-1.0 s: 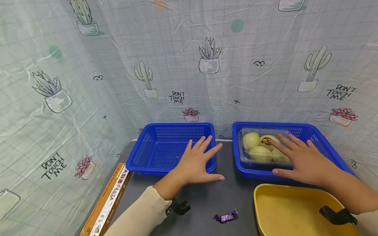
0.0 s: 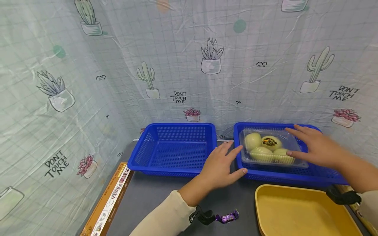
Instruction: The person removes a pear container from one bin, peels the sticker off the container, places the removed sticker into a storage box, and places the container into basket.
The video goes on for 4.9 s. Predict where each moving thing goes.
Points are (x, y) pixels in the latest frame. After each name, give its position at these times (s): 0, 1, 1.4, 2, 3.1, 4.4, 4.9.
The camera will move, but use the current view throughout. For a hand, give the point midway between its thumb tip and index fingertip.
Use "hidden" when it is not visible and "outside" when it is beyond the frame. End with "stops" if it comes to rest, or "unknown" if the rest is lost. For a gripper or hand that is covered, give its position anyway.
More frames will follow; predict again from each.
right hand: (286, 143) (298, 131) (296, 132) (293, 135) unknown

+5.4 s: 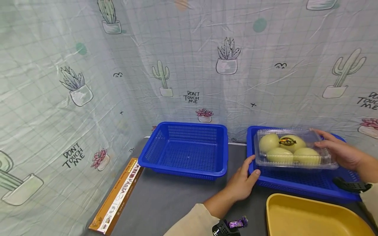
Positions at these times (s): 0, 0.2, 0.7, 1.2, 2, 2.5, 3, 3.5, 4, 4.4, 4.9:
clear plastic container of pears: (292, 149) (295, 147) (301, 143) (294, 153) (281, 174) (266, 183) (245, 191) (224, 198) (204, 202) (190, 205) (179, 209)
round black and gold sticker: (288, 141) (290, 139) (297, 136) (289, 143) (275, 164) (261, 173) (242, 179) (221, 187) (203, 194) (188, 199) (177, 208)
left hand: (257, 163) (256, 163) (254, 153) (249, 142) (245, 144) (237, 149) (220, 156) (202, 164) (183, 171) (170, 176) (159, 182)
right hand: (312, 133) (316, 131) (326, 128) (321, 135) (308, 156) (296, 167) (277, 173) (254, 178) (235, 185) (221, 190) (208, 198)

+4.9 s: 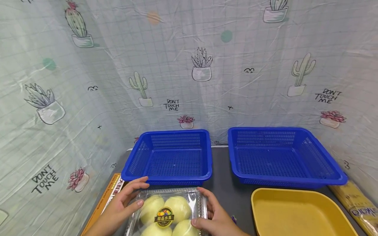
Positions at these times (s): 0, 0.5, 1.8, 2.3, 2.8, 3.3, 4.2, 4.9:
clear plastic container of pears: (167, 218) (163, 221) (159, 225) (159, 225) (155, 226) stops
round black and gold sticker: (164, 218) (160, 220) (156, 224) stops
left hand: (144, 193) (142, 198) (144, 207) (147, 209) stops
right hand: (195, 203) (191, 208) (186, 212) (186, 212) (185, 207) (177, 213) (165, 225) (160, 230)

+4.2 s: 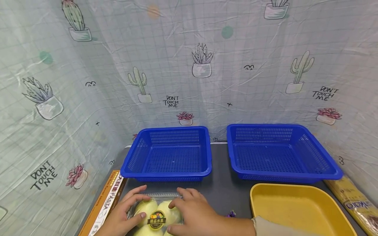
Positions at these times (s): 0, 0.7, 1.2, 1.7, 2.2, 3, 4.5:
round black and gold sticker: (157, 220) (157, 220) (157, 220) (157, 220) (154, 220) (151, 222) (196, 224)
right hand: (166, 221) (161, 225) (160, 225) (159, 223) (162, 220) (158, 222) (203, 217)

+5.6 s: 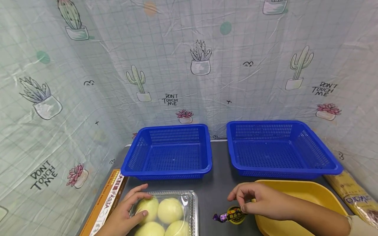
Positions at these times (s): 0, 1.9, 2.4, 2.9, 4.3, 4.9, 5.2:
round black and gold sticker: (236, 215) (269, 210) (268, 219) stops
left hand: (148, 205) (148, 205) (148, 206) (148, 205) (123, 174) (124, 164) (125, 162)
right hand: (242, 208) (273, 205) (273, 208) unknown

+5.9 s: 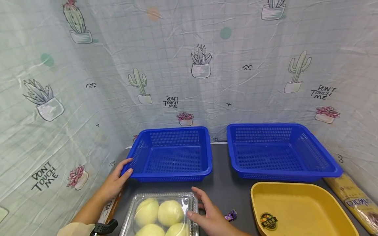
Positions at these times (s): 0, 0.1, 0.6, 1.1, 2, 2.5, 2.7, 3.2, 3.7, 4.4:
clear plastic container of pears: (160, 222) (160, 222) (160, 222) (158, 224) (162, 227) (172, 222) (173, 220) (175, 211) (178, 187) (175, 150)
right hand: (189, 200) (187, 201) (184, 205) (182, 210) (188, 210) (198, 204) (201, 201) (204, 188) (206, 162) (198, 133)

